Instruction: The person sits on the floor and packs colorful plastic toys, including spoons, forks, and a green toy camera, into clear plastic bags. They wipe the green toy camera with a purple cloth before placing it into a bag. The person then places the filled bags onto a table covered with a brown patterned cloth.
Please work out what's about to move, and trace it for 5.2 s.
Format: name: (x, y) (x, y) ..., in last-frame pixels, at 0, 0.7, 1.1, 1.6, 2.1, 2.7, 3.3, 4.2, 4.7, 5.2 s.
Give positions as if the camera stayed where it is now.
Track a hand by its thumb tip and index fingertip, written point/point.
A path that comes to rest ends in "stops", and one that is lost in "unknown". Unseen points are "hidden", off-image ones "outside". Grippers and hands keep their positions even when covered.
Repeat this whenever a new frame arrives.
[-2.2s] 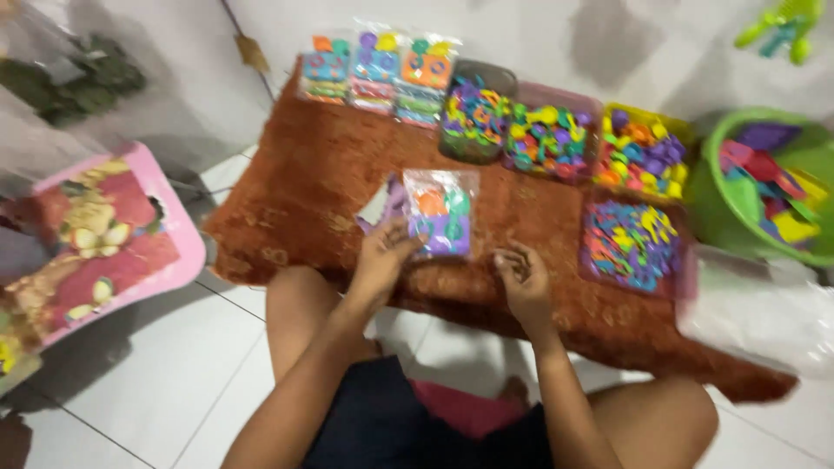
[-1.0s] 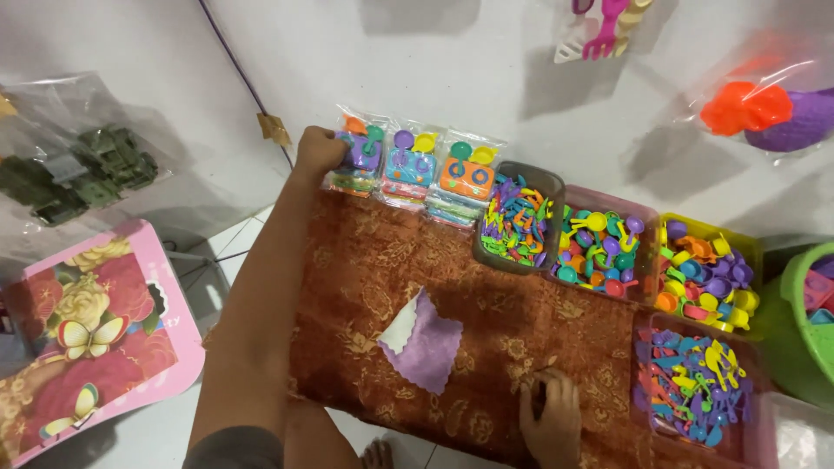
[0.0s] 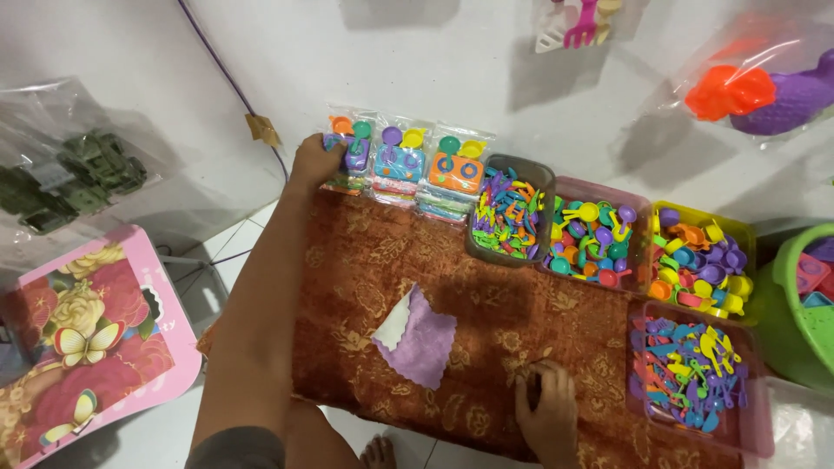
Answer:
purple cloth: (416, 337) (427, 360) (492, 376) (607, 423) (573, 419) (628, 459) outside outside outside outside
left hand: (339, 146)/(334, 150) (427, 323)/(408, 314) (495, 343)/(481, 340) (573, 396)/(586, 394) (546, 402)/(559, 391) (590, 430)/(620, 422) outside outside outside outside
right hand: (519, 381)/(532, 368) (536, 397)/(553, 378) (556, 404)/(562, 390) (651, 401)/(663, 374) outside outside outside outside outside outside

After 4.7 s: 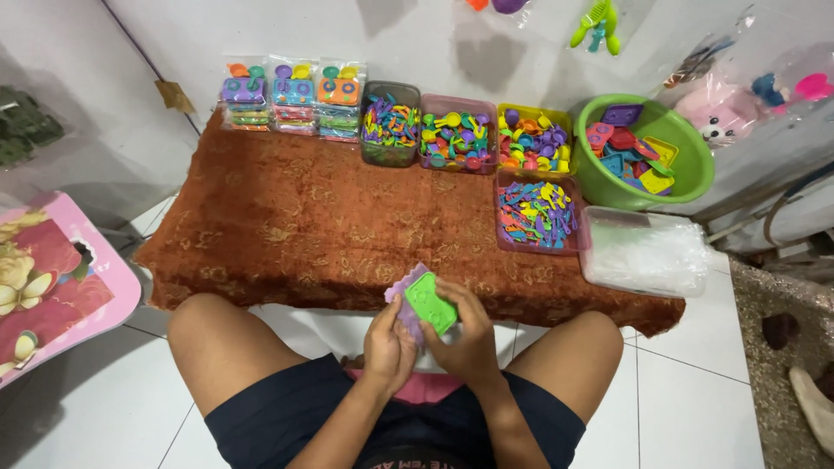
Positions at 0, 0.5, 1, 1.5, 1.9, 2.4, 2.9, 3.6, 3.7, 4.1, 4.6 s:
purple cloth: (408, 300) (417, 324) (415, 315) (419, 313) (415, 303) (418, 312) (413, 298) (413, 304) (419, 313) (424, 311) (411, 297)
green toy camera with purple rings: (431, 304) (445, 303) (447, 308) (448, 314) (442, 313) (446, 299) (427, 315) (436, 319) (450, 309) (458, 296) (430, 306)
left hand: (396, 301)/(413, 297) (404, 308)/(421, 305) (399, 306)/(417, 301) (406, 308)/(423, 306) (407, 308)/(421, 318) (414, 315)/(426, 328) (403, 310)/(417, 319) (406, 302)/(415, 320) (408, 308)/(416, 329) (407, 309)/(418, 330) (406, 325)/(410, 309)
right hand: (428, 324)/(439, 290) (438, 323)/(455, 293) (441, 328)/(456, 300) (444, 338)/(453, 309) (433, 332)/(450, 307) (427, 319)/(444, 299) (415, 342)/(431, 305) (417, 344)/(445, 296) (427, 333)/(458, 289) (431, 311)/(467, 278) (410, 325)/(433, 295)

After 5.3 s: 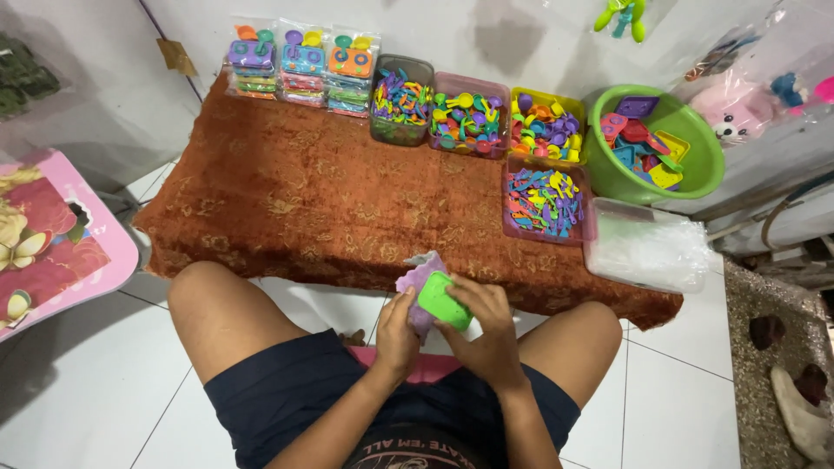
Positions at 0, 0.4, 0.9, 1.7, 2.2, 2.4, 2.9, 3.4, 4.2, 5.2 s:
left hand: (409, 298)/(414, 304) (401, 289)/(415, 303) (411, 283)/(420, 308) (402, 279)/(416, 295) (410, 281)/(421, 289) (412, 286)/(422, 301) (410, 280)/(419, 303) (416, 289)/(427, 308) (413, 295)/(433, 301) (412, 298)/(428, 301)
right hand: (432, 320)/(447, 287) (431, 323)/(440, 292) (413, 323)/(435, 289) (437, 323)/(490, 265) (462, 308)/(482, 267) (434, 319)/(477, 268) (422, 326)/(464, 270) (419, 328)/(465, 268) (432, 317)/(481, 263) (431, 316)/(478, 267)

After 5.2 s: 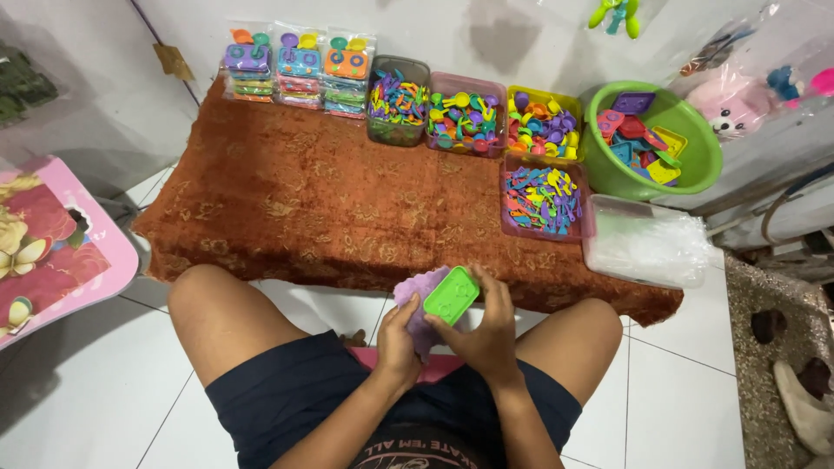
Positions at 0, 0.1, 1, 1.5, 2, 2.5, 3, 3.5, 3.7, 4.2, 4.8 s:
purple cloth: (417, 300) (423, 306) (416, 300) (418, 280) (436, 312) (463, 283) (459, 280) (425, 274) (431, 270) (425, 277) (404, 285)
green toy camera with purple rings: (451, 296) (462, 288) (480, 283) (433, 297) (428, 289) (441, 288) (416, 297) (409, 300) (414, 300) (410, 297) (392, 302)
left hand: (412, 299)/(428, 301) (410, 300)/(424, 304) (397, 282)/(407, 295) (421, 287)/(415, 294) (413, 285)/(410, 287) (440, 302)/(404, 266) (419, 299)/(412, 289) (416, 302)/(417, 295) (410, 294)/(415, 291) (401, 289)/(409, 283) (390, 291)/(395, 279)
right hand: (431, 316)/(477, 267) (437, 308)/(487, 264) (490, 286)/(491, 267) (465, 288)/(456, 287) (445, 315)/(443, 301) (459, 288)/(468, 281) (468, 283)/(467, 283) (424, 296)/(428, 299) (428, 295)/(429, 301) (421, 303)/(426, 314) (402, 316)/(409, 323)

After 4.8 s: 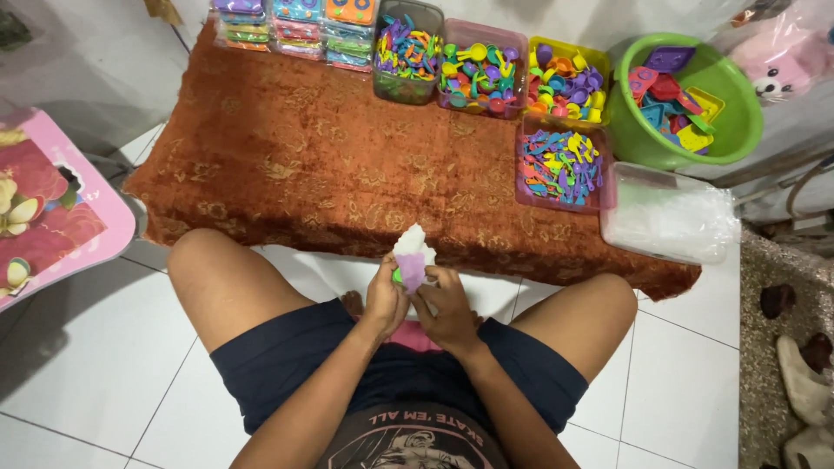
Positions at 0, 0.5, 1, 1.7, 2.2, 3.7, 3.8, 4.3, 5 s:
purple cloth: (413, 259) (435, 256) (439, 262) (442, 251) (443, 256) (434, 251) stops
green toy camera with purple rings: (400, 276) (421, 268) (427, 270) (433, 271) (433, 287) (432, 275) (424, 272) (435, 275) (439, 281)
left hand: (398, 264)/(403, 251) (419, 271)/(410, 238) (429, 281)/(418, 240) (435, 280)/(426, 244) (423, 268)/(431, 254) (442, 291)/(427, 257) (437, 288)/(421, 256) (441, 290)/(428, 249) (434, 275)/(439, 265)
right hand: (411, 292)/(418, 299) (431, 278)/(435, 277) (439, 280)/(435, 288) (447, 275)/(441, 298) (456, 271)/(441, 272) (452, 270)/(441, 260) (449, 274)/(435, 268) (448, 272)/(433, 268) (452, 267)/(440, 254)

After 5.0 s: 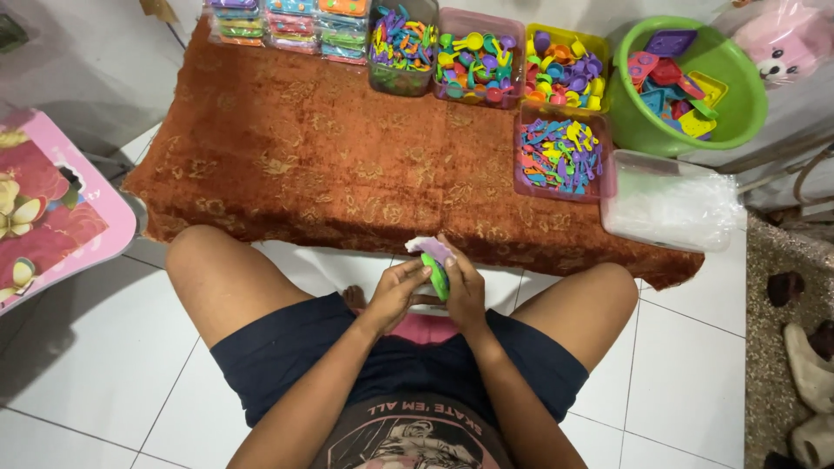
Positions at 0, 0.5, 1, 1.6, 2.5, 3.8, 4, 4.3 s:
green toy camera with purple rings: (437, 275) (434, 279) (431, 271) (429, 272) (419, 267) (422, 262) (409, 267) (411, 267)
left hand: (431, 269)/(436, 259) (422, 268)/(433, 258) (424, 269)/(422, 244) (419, 264)/(414, 239) (406, 255)/(413, 240) (410, 255)/(412, 236) (426, 271)/(419, 249) (394, 249)/(421, 246)
right hand: (449, 261)/(436, 248) (448, 258)/(432, 259) (447, 263)/(434, 268) (444, 266)/(432, 252) (459, 259)/(452, 280) (438, 269)/(427, 271) (435, 273)/(423, 275) (425, 275)/(417, 270)

